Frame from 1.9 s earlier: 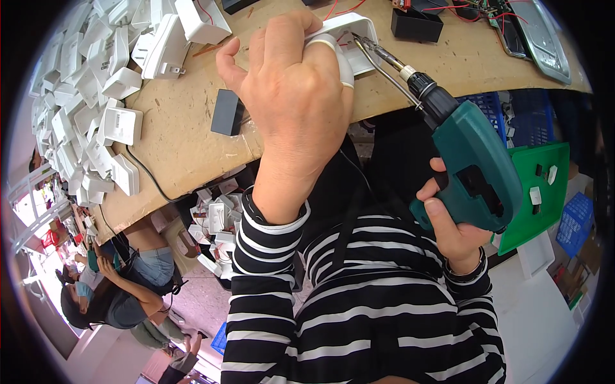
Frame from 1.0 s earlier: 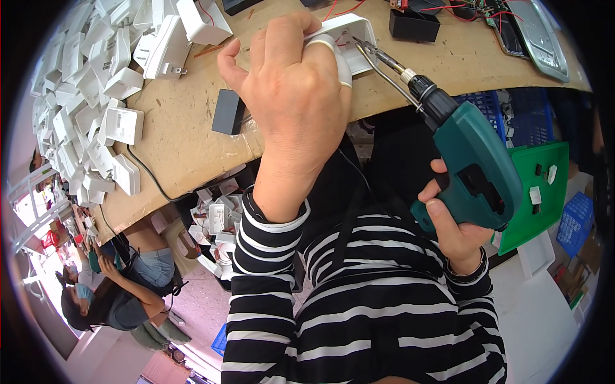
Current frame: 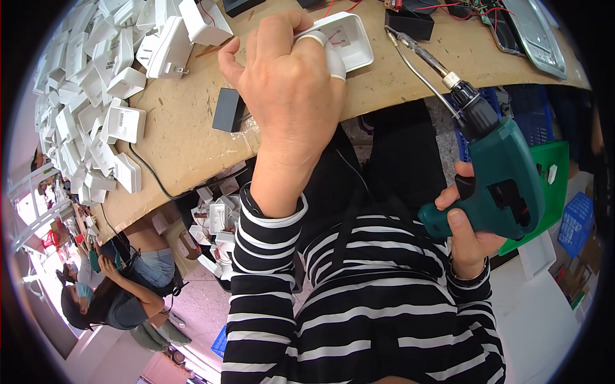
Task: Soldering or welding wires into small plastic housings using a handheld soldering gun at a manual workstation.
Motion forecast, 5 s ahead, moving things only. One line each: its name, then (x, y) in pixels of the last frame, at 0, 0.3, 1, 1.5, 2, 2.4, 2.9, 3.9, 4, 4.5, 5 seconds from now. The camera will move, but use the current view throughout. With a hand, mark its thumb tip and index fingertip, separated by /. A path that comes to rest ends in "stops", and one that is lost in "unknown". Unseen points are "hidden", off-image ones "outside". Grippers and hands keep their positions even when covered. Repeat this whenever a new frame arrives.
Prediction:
green soldering gun: (500, 173) (502, 176) (522, 173) (523, 148) (527, 164) (528, 149) (528, 157) (532, 149) (533, 146) (540, 130) (541, 130)
white plastic housing: (344, 43) (341, 42) (344, 31) (139, 264) (256, 197) stops
black box with wired circuit board: (229, 110) (228, 111) (232, 107) (159, 249) hidden hidden hidden hidden hidden hidden hidden
white plastic housing: (129, 174) (129, 174) (129, 174) (129, 174) (129, 174) (129, 174) (114, 173) (302, 60) stops
left hand: (316, 48)/(313, 40) (321, 50)/(317, 38) (330, 82)/(291, 26) (138, 252)/(133, 230) (217, 201)/(210, 198) (134, 192)/(128, 191) (120, 188)/(117, 174) (276, 35)/(274, 21) outside unknown
right hand: (452, 210)/(485, 157) (455, 210)/(491, 158) (477, 208)/(505, 163) (473, 191)/(492, 141) (475, 199)/(503, 150) (480, 192)/(504, 142) (483, 195)/(516, 145) (495, 186)/(517, 139) (498, 182)/(518, 137) (509, 160)/(528, 124) (506, 164)/(526, 123)

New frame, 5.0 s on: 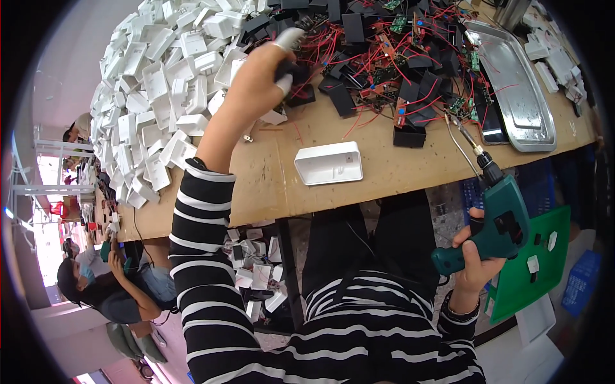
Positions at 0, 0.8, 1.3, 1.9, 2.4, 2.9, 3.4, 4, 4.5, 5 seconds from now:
green soldering gun: (504, 211) (498, 208) (494, 209) (483, 210) (469, 207) (442, 197) (451, 201) (466, 240) (428, 265) (427, 257)
white plastic housing: (329, 164) (329, 164) (329, 164) (329, 164) (329, 164) (329, 164) (329, 164) (329, 164) (342, 163) (349, 163)
black box with wired circuit board: (288, 73) (201, 163) (217, 179) (215, 180) (244, 191) (244, 189) (243, 187) (250, 188) (259, 187) (264, 188)
black box with wired circuit board: (301, 77) (243, 110) stops
left hand: (281, 77)/(298, 41) (213, 152)/(192, 142) (284, 184)/(272, 161) (272, 174)/(267, 167) (314, 197)/(314, 184) (314, 199)/(317, 192) (307, 192)/(305, 183) (318, 189)/(318, 182) (343, 168)/(337, 155) (343, 164)/(339, 159)
right hand: (468, 240)/(493, 207) (464, 241)/(487, 200) (457, 245)/(487, 201) (447, 249)/(475, 203) (433, 248)/(460, 199) (405, 238)/(433, 190) (412, 243)/(441, 194) (424, 273)/(459, 228) (396, 292)/(406, 259) (393, 284)/(405, 251)

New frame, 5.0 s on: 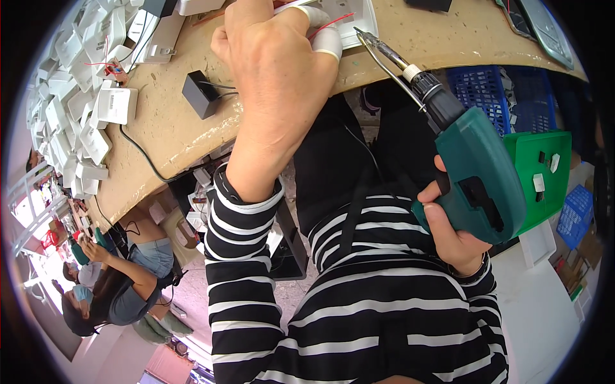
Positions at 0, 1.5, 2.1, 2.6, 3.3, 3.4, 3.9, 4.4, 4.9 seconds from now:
green soldering gun: (476, 168) (478, 157) (477, 138) (480, 134) (481, 134) (484, 136) (480, 135) (498, 147) (519, 162)
black box with wired circuit board: (201, 94) (211, 93) stops
left hand: (328, 29)/(321, 20) (338, 26)/(331, 20) (343, 23)/(336, 17) (340, 22)/(331, 17) (339, 25)/(330, 19) (339, 24)/(330, 19) (338, 23)/(329, 18) (334, 23)/(327, 16) (333, 24)/(326, 18)
right hand: (427, 210)/(447, 160) (430, 201)/(455, 147) (429, 188)/(457, 138) (432, 190)/(446, 156) (435, 190)/(456, 146) (435, 190)/(458, 145) (435, 192)/(459, 144) (447, 196)/(477, 147) (460, 204)/(504, 154)

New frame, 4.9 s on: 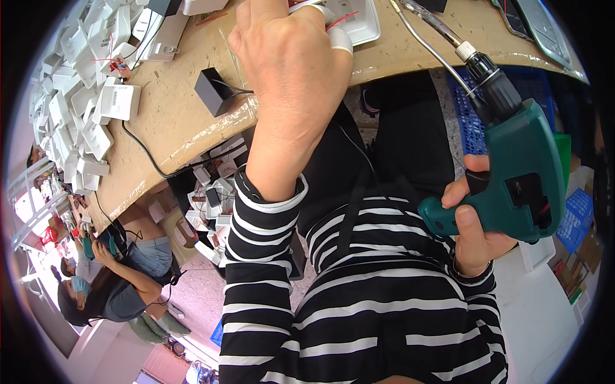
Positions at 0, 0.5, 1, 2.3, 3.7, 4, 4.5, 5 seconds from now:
green soldering gun: (519, 161) (522, 156) (521, 154) (489, 147) (480, 137) (481, 138) (483, 141) (485, 144)
white plastic housing: (344, 19) (339, 16) (324, 18) (349, 15) stops
left hand: (333, 24)/(326, 18) (350, 26)/(343, 12) (342, 53)/(334, 37) (345, 25)/(345, 13) (372, 6)/outside (369, 9)/(364, 1) (372, 7)/outside (368, 8)/outside
right hand: (460, 204)/(504, 153) (467, 195)/(516, 142) (469, 194)/(510, 141) (441, 196)/(472, 138) (432, 186)/(449, 141) unknown

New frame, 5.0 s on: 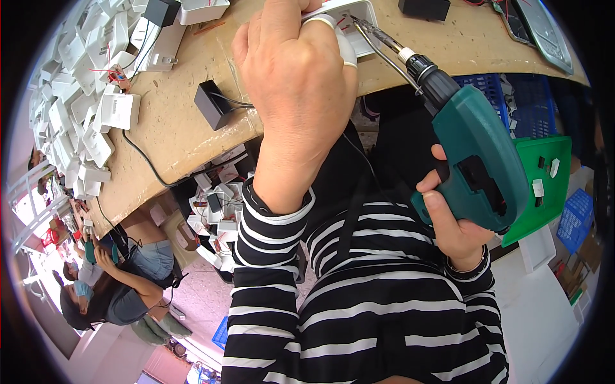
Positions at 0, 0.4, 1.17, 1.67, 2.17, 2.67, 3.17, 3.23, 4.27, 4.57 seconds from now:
green soldering gun: (476, 151) (475, 149) (471, 142) (472, 143) (472, 144) (484, 162) (495, 166) (502, 163) (512, 151) (519, 156)
white plastic housing: (339, 29) (341, 28) (342, 28) (342, 28) (341, 28) (338, 27) (331, 28) (337, 26) (200, 217) (200, 217)
left hand: (357, 20)/(354, 8) (358, 20)/(352, 8) (362, 19)/(355, 9) (358, 21)/(359, 5) (360, 18)/(356, 4) (350, 20)/(347, 9) (351, 24)/(344, 13) (341, 35)/(329, 23) (181, 227)/(164, 204) (155, 93)/(139, 81)
right hand: (427, 197)/(449, 146) (427, 195)/(449, 144) (422, 193)/(442, 144) (425, 193)/(443, 142) (424, 193)/(442, 143) (430, 200)/(454, 151) (440, 200)/(475, 149) (446, 198)/(480, 148) (462, 189)/(497, 137) (469, 188)/(506, 142)

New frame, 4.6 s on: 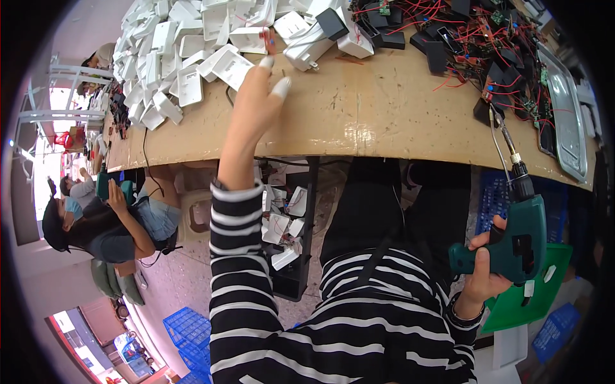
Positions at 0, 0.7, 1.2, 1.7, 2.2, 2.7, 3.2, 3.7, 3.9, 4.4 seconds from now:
green soldering gun: (522, 230) (524, 223) (525, 227) (527, 224) (527, 221) (527, 219) (528, 219) (526, 216) (529, 216) (520, 165)
black box with wired circuit board: (332, 24) (332, 24) (332, 24) (322, 46) (314, 53) (308, 66) (306, 70) (308, 68) (297, 72) (307, 130)
white plastic housing: (309, 47) (359, 99) (413, 101) stops
left hand: (284, 79)/(272, 60) (391, 108)/(381, 82) (429, 132)/(429, 99) (258, 62)/(250, 58) (262, 61)/(247, 66) (244, 51)/(242, 42) (250, 67)/(254, 52) (255, 48)/(255, 45) (232, 39)/(233, 36) (394, 137)/(393, 128)
right hand: (484, 246)/(516, 220) (485, 242)/(520, 212) (487, 243)/(521, 217) (489, 240)/(521, 214) (492, 238)/(521, 212) (491, 238)/(522, 210) (490, 239)/(523, 212) (489, 237)/(521, 206) (491, 236)/(523, 205) (486, 197)/(503, 152)

